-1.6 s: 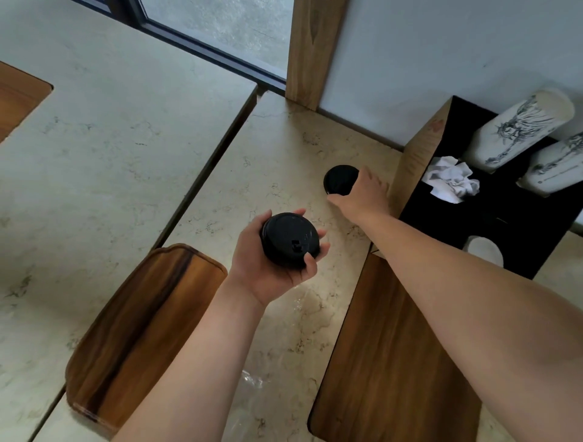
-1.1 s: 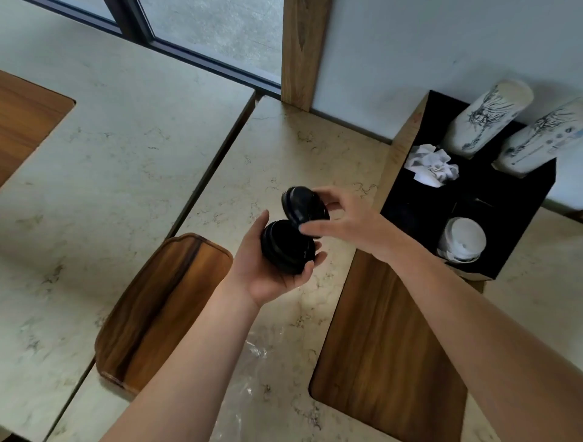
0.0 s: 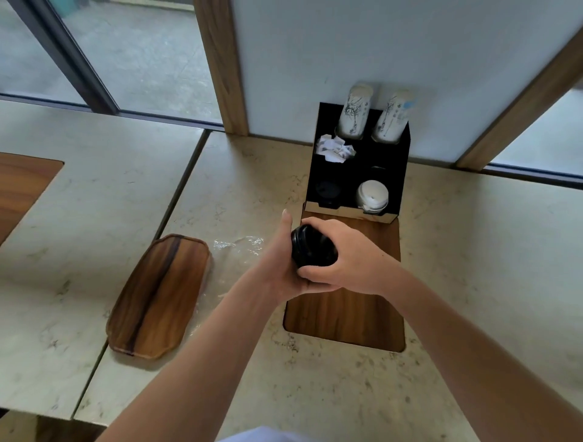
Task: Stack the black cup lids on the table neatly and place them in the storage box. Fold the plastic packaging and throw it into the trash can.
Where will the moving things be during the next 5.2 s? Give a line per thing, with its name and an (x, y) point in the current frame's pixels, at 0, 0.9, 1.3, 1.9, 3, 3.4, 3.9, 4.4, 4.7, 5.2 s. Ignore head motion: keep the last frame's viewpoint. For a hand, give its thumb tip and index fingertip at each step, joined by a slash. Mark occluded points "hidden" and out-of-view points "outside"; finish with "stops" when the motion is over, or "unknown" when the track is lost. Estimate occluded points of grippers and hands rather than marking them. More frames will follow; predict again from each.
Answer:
stack of black cup lids: (308, 248) (334, 204) (326, 183) (326, 184) (328, 188) stops
clear plastic packaging: (226, 278) (226, 278) (226, 278) (226, 278) (226, 278) (226, 278) (218, 305) (219, 295) (239, 306) (323, 311)
left hand: (291, 212)/(328, 238) (338, 187)/(347, 195) (311, 194)/(313, 187) (316, 197)/(330, 183) (314, 185)/(311, 172) (217, 289)/(219, 281) (203, 360)/(198, 375) (221, 310)/(207, 308) (243, 277)/(250, 283) (289, 264)/(291, 267)
right hand: (298, 269)/(300, 220) (323, 218)/(330, 184) (315, 192)/(339, 176) (323, 198)/(340, 172) (326, 196)/(347, 163) (272, 284)/(281, 270) (241, 335)/(252, 333) (237, 304)/(246, 261) (268, 295)/(256, 276) (326, 286)/(328, 291)

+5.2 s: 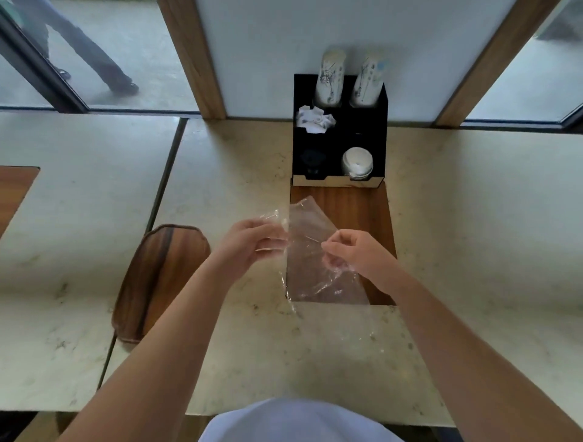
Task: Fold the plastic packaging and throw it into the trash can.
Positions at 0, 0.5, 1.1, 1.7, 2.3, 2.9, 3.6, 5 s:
clear plastic packaging: (321, 269) (330, 292) (327, 295) (318, 305) (317, 310) (316, 310) (326, 316) (319, 316)
left hand: (283, 231)/(286, 234) (323, 224)/(320, 231) (313, 232)/(316, 238) (304, 253)/(301, 237) (303, 259)/(295, 245) (298, 247)/(291, 242) (294, 253)/(299, 251) (299, 268)/(300, 269)
right hand: (322, 248)/(324, 253) (344, 229)/(340, 237) (345, 225)/(339, 231) (331, 252)/(339, 232) (330, 264)/(336, 249) (334, 245)/(336, 243) (342, 252)/(340, 252) (343, 259)/(350, 264)

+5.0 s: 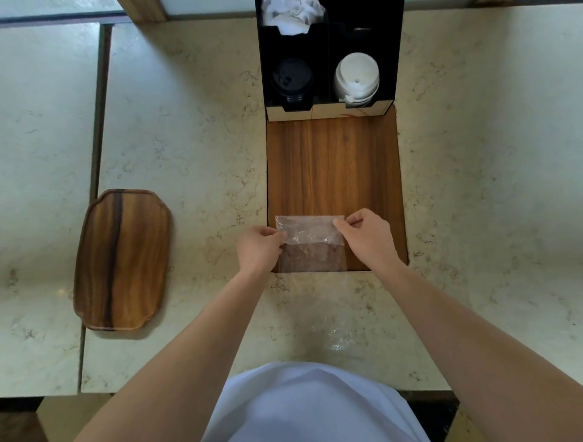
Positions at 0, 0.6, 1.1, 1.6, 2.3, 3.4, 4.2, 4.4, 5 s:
clear plastic packaging: (312, 273) (314, 275) (317, 283) (319, 293) (313, 297) (315, 301) (316, 306) (314, 305) (315, 327)
left hand: (283, 233)/(284, 236) (289, 239)/(271, 226) (296, 251)/(290, 221) (285, 252)/(293, 256) (273, 268)/(285, 264) (286, 283)/(271, 282) (291, 299)/(287, 300) (288, 301)/(282, 298) (273, 306)/(276, 311)
right hand: (336, 219)/(345, 224) (326, 234)/(347, 216) (331, 248)/(342, 234) (347, 249)/(341, 254) (338, 292)/(316, 265) (341, 277)/(354, 277) (334, 294)/(344, 287) (338, 299)/(347, 290) (355, 307)/(359, 315)

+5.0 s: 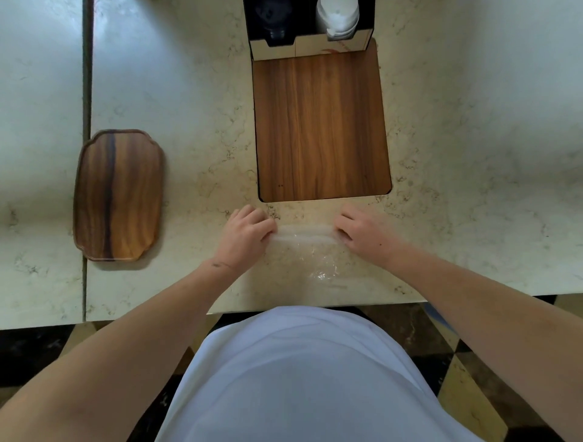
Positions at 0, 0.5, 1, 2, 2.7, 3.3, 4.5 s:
clear plastic packaging: (305, 248) (301, 250) (309, 251) (308, 240) (315, 244) (311, 239) (311, 233)
left hand: (264, 231)/(267, 235) (267, 237)/(268, 235) (282, 249)/(268, 245) (286, 240)/(285, 244) (277, 247)/(284, 245) (290, 236)/(288, 223) (297, 242)/(297, 220)
right hand: (342, 228)/(346, 234) (329, 239)/(334, 235) (318, 255)/(342, 227) (327, 249)/(333, 246) (341, 238)/(339, 234) (332, 233)/(333, 217) (329, 242)/(325, 223)

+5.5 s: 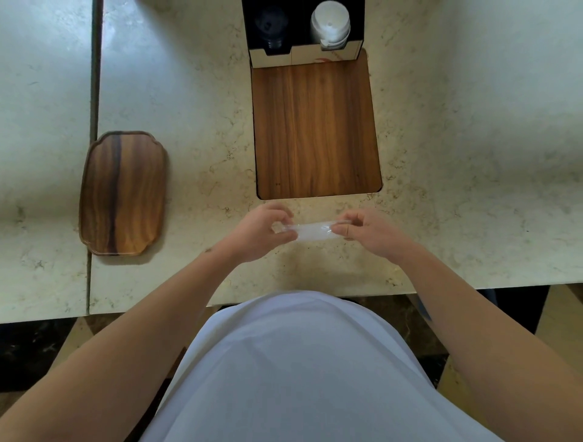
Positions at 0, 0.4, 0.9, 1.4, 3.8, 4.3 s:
clear plastic packaging: (312, 231) (321, 232) (339, 223) (401, 232) (481, 305) (481, 305)
left hand: (296, 231)/(291, 234) (300, 233)/(295, 236) (329, 222)/(323, 227) (399, 220)/(397, 223) outside outside
right hand: (331, 227)/(331, 230) (343, 228)/(340, 231) (375, 223)/(371, 223) (455, 249)/(447, 247) (480, 304)/(465, 308) (506, 299)/(500, 294)

